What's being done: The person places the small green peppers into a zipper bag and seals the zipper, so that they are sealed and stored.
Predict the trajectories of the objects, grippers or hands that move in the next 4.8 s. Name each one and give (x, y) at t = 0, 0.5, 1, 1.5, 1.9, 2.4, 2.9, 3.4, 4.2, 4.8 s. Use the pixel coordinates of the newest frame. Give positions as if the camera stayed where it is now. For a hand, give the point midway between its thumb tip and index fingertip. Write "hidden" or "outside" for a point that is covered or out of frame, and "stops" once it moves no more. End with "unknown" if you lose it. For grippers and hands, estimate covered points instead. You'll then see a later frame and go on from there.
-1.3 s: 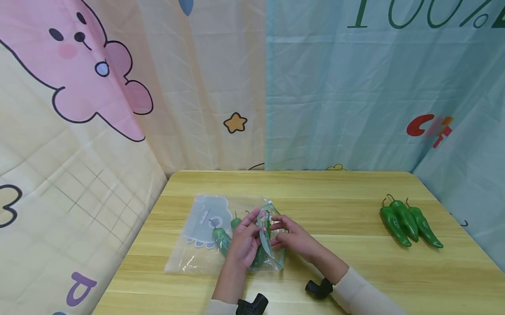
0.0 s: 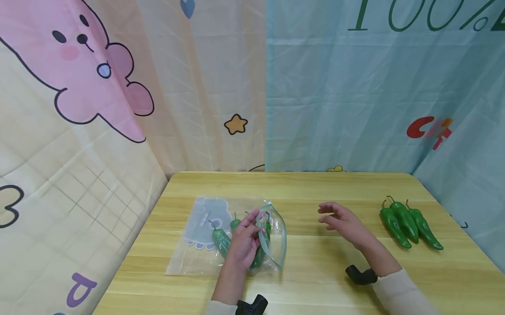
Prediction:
right hand: (320, 213) (356, 203) (383, 204) (392, 211) (393, 214) (391, 217) (390, 218) (390, 219) (387, 219) (386, 220)

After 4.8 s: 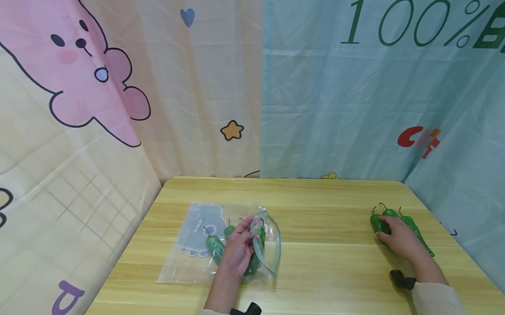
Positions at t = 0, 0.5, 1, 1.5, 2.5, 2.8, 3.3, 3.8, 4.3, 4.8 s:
small green pepper: (381, 230) (380, 231) (375, 227) (369, 225) (353, 222) (347, 220) (334, 220) (321, 222) (308, 227) (296, 230)
right hand: (379, 226) (379, 226) (374, 224) (368, 219) (355, 214) (348, 212) (335, 212) (322, 214) (308, 220) (296, 224)

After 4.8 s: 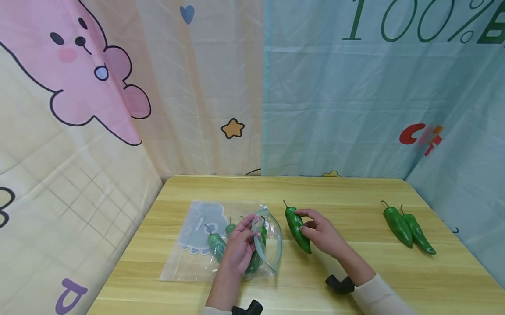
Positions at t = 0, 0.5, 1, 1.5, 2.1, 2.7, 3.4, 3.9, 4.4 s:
small green pepper: (297, 228) (289, 238) (283, 243) (280, 240) (273, 240) (270, 241) (264, 239) (262, 239) (258, 243)
right hand: (297, 222) (286, 231) (278, 237) (275, 233) (270, 232) (269, 234) (268, 235) stops

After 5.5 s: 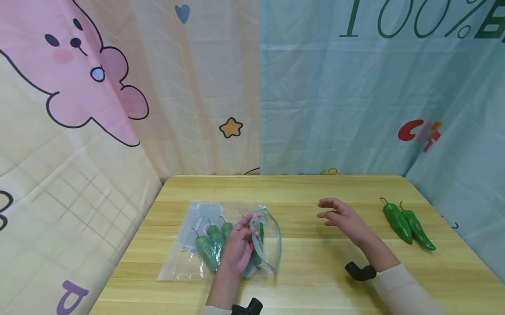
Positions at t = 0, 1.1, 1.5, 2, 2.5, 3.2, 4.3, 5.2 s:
small green pepper: (398, 222) (398, 222) (398, 222) (395, 222) (393, 223) (385, 221) (382, 220) (369, 215)
right hand: (320, 209) (390, 204) (401, 206) (400, 209) (393, 212) (383, 213) (380, 213) (373, 208)

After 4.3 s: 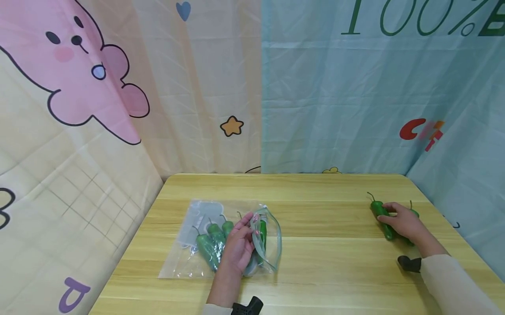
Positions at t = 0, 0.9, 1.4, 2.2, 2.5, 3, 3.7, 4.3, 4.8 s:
small green pepper: (383, 220) (370, 214) (359, 212) (340, 211) (334, 213) (318, 217) (296, 228) (284, 239) (279, 241)
right hand: (382, 212) (374, 208) (364, 205) (345, 204) (338, 205) (321, 210) (297, 222) (283, 232) (278, 234)

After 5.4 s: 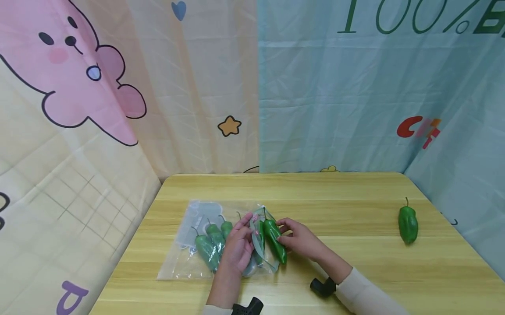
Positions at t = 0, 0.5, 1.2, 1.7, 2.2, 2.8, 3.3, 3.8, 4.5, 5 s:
small green pepper: (275, 241) (271, 243) (267, 242) (266, 242) (263, 242) (260, 242) stops
right hand: (274, 233) (272, 237) (267, 236) (270, 229) (265, 232) (264, 232) (263, 232) (264, 232) (296, 224) (328, 219)

